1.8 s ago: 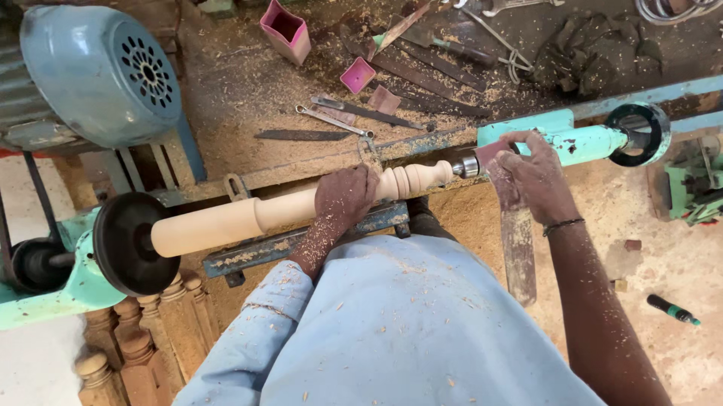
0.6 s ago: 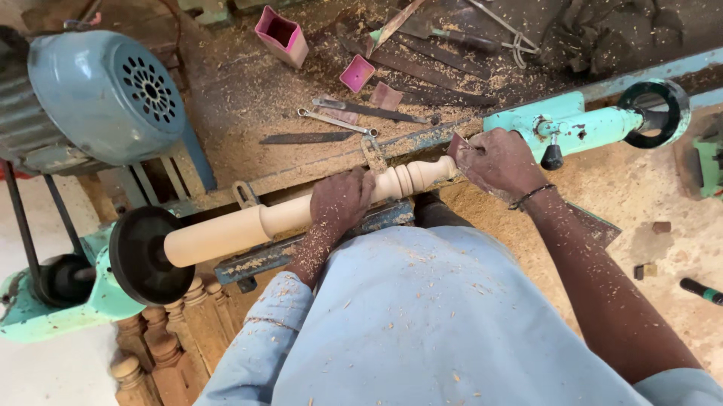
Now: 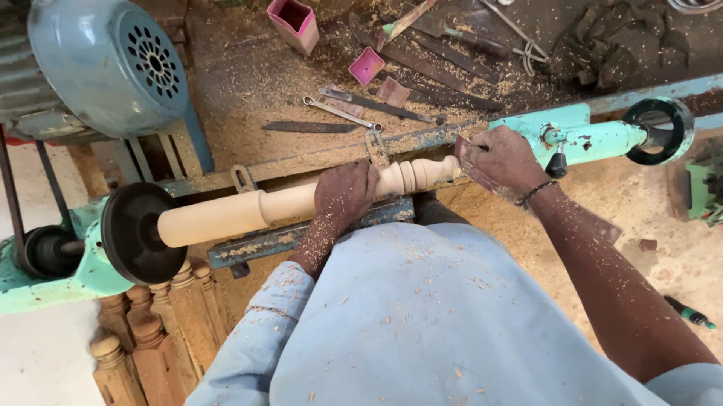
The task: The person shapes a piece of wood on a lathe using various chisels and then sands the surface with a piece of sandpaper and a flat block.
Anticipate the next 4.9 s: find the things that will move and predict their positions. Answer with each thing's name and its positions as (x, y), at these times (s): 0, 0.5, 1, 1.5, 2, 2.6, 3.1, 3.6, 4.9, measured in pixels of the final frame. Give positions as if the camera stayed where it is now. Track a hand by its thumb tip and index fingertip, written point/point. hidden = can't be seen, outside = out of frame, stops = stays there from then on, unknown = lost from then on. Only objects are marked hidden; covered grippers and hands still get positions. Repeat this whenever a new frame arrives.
maroon sandpaper strip with green backing: (499, 189) (497, 186) (496, 181) (574, 193) (501, 182) (497, 183) (491, 179) (487, 177) (524, 202)
left hand: (375, 168)/(364, 171) (377, 170)/(364, 170) (385, 184)/(366, 167) (384, 183)/(360, 165) (387, 183)/(362, 169) (387, 183)/(363, 169) (386, 181)/(363, 165) (385, 181)/(362, 170) (354, 170)/(344, 174)
right hand: (471, 151)/(473, 159) (463, 148)/(475, 160) (461, 144)/(466, 152) (475, 146)/(476, 155) (459, 143)/(468, 154) (456, 145)/(466, 160) (458, 145)/(462, 156) (455, 145)/(458, 152) (509, 123)/(505, 138)

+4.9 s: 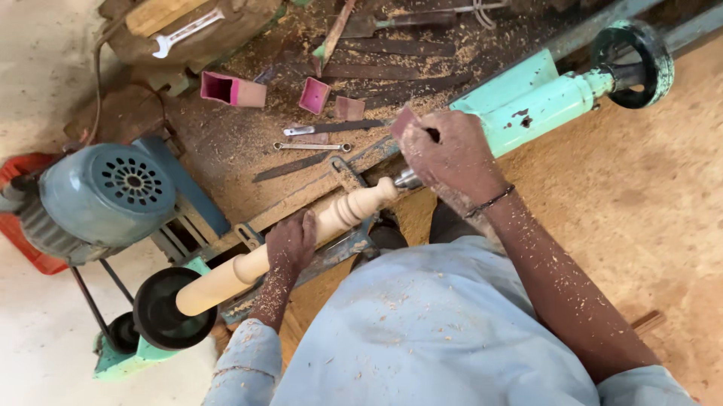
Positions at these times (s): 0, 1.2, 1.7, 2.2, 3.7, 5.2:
maroon sandpaper strip with green backing: (461, 206) (465, 202) (459, 190) (457, 187) (458, 182) (532, 182)
right hand: (413, 132)/(421, 145) (406, 165)/(418, 164) (400, 159)/(419, 166) (394, 159)/(412, 165) (395, 155)/(420, 164) (400, 157)/(419, 164)

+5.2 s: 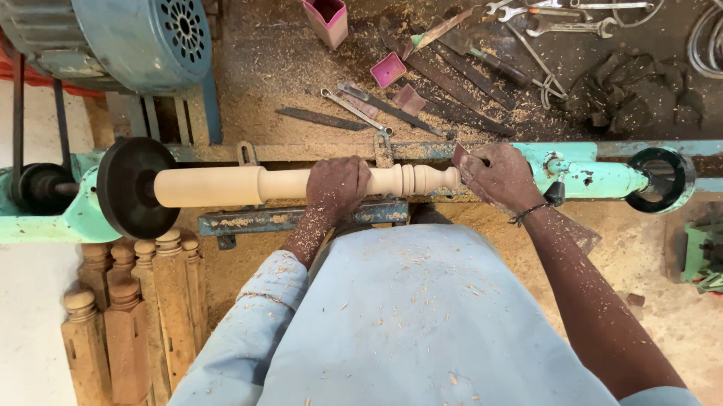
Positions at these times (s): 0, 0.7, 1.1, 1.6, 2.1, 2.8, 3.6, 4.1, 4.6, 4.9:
maroon sandpaper strip with green backing: (572, 230) (499, 204) (501, 203) (500, 201) (494, 195) (500, 201) (494, 208) (492, 206) (502, 219) (494, 219)
right hand: (466, 159)/(475, 174) (462, 157)/(476, 176) (459, 155)/(473, 176) (456, 152)/(467, 167) (455, 149)/(464, 166) (484, 150)/(499, 167) (458, 158)/(470, 174) (459, 158)/(472, 177) (486, 155)/(476, 149) (471, 166)/(469, 151)

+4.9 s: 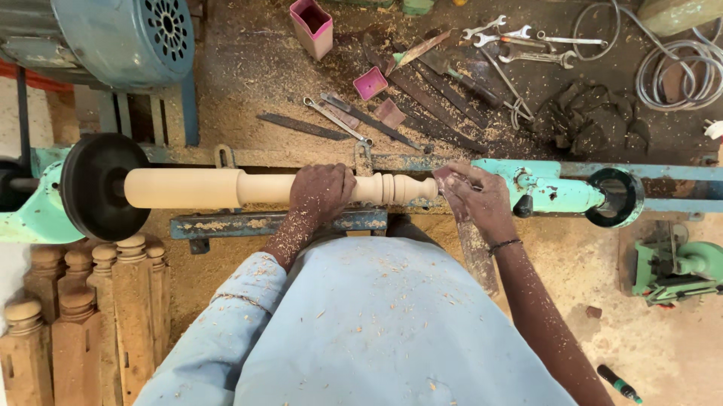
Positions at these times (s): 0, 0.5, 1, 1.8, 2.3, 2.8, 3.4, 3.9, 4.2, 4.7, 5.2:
maroon sandpaper strip with green backing: (470, 231) (521, 233) (541, 216) (546, 191) (553, 209) (491, 238) (504, 218) (504, 219) (501, 215) (488, 191) (479, 188)
left hand: (351, 174)/(339, 180) (350, 174)/(339, 179) (352, 176)/(339, 181) (352, 173)/(340, 177) (352, 174)/(340, 180) (353, 178)/(342, 183) (350, 178)/(341, 181) (353, 175)/(343, 180) (356, 178)/(345, 181) (391, 168)/(386, 178) (492, 194)/(472, 166)
right hand: (451, 180)/(449, 166) (444, 191)/(449, 184) (451, 189)/(452, 186) (446, 190)/(445, 184) (467, 175)/(469, 169) (470, 161)/(474, 142) (531, 148)/(500, 149) (496, 155)/(495, 151) (509, 145)/(499, 138) (511, 111)/(489, 123) (513, 99)/(473, 106)

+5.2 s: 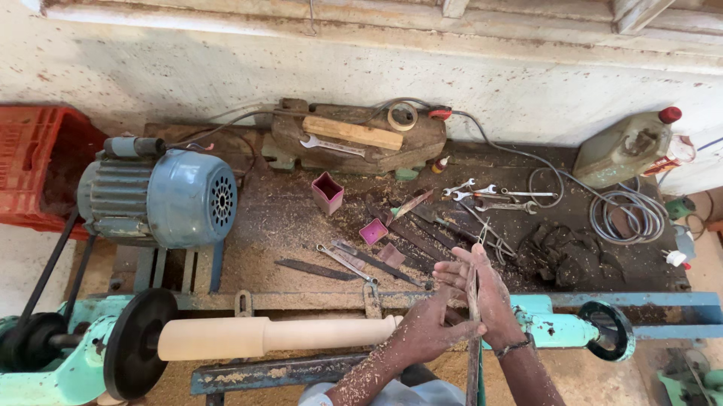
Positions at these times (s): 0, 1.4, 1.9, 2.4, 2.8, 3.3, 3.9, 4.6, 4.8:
maroon sandpaper strip with green backing: (473, 321) (465, 270) (441, 268) (442, 266) (444, 270) (443, 273) (444, 267) stops
left hand: (484, 328)/(464, 302) (443, 267)/(447, 263) (364, 281)/(360, 271) (373, 327)/(358, 293) (371, 320)/(353, 295) (370, 318)/(353, 294) (373, 319)/(359, 293) stops
right hand: (483, 249)/(455, 251) (456, 333)/(455, 305) (451, 303)/(469, 307) (446, 299)/(462, 304) (447, 302)/(463, 308) (446, 304)/(465, 312) (449, 304)/(470, 313) (451, 302)/(466, 308) (451, 301)/(467, 304)

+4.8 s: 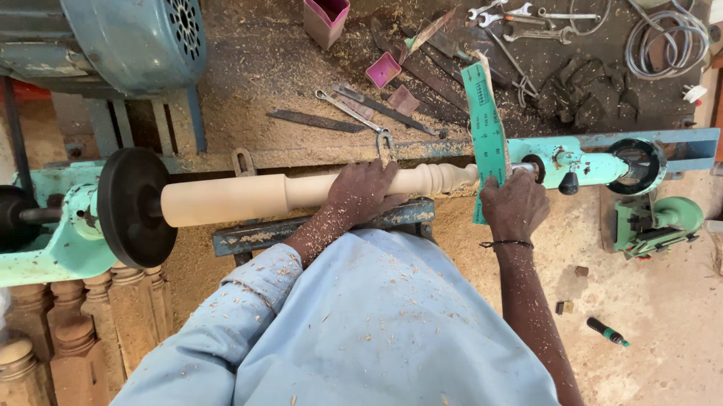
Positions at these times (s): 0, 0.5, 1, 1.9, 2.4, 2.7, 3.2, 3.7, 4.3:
maroon sandpaper strip with green backing: (486, 136) (484, 135) (492, 131) (470, 85) (608, 63) (562, 120) (551, 107) (508, 112) (495, 117)
left hand: (406, 198)/(390, 169) (406, 198)/(390, 170) (405, 196)/(391, 166) (476, 128)/(468, 118) (551, 128)/(532, 97) (506, 145)/(506, 133) (467, 135)/(465, 129) (387, 197)/(364, 164) (394, 195)/(365, 171)
right hand: (492, 179)/(510, 181) (493, 179)/(509, 183) (498, 173)/(507, 173) (487, 198)/(501, 158) (518, 153)/(523, 135) (535, 164)/(540, 143) (506, 164)/(509, 147) (480, 173)/(481, 164) (474, 180)/(481, 179)

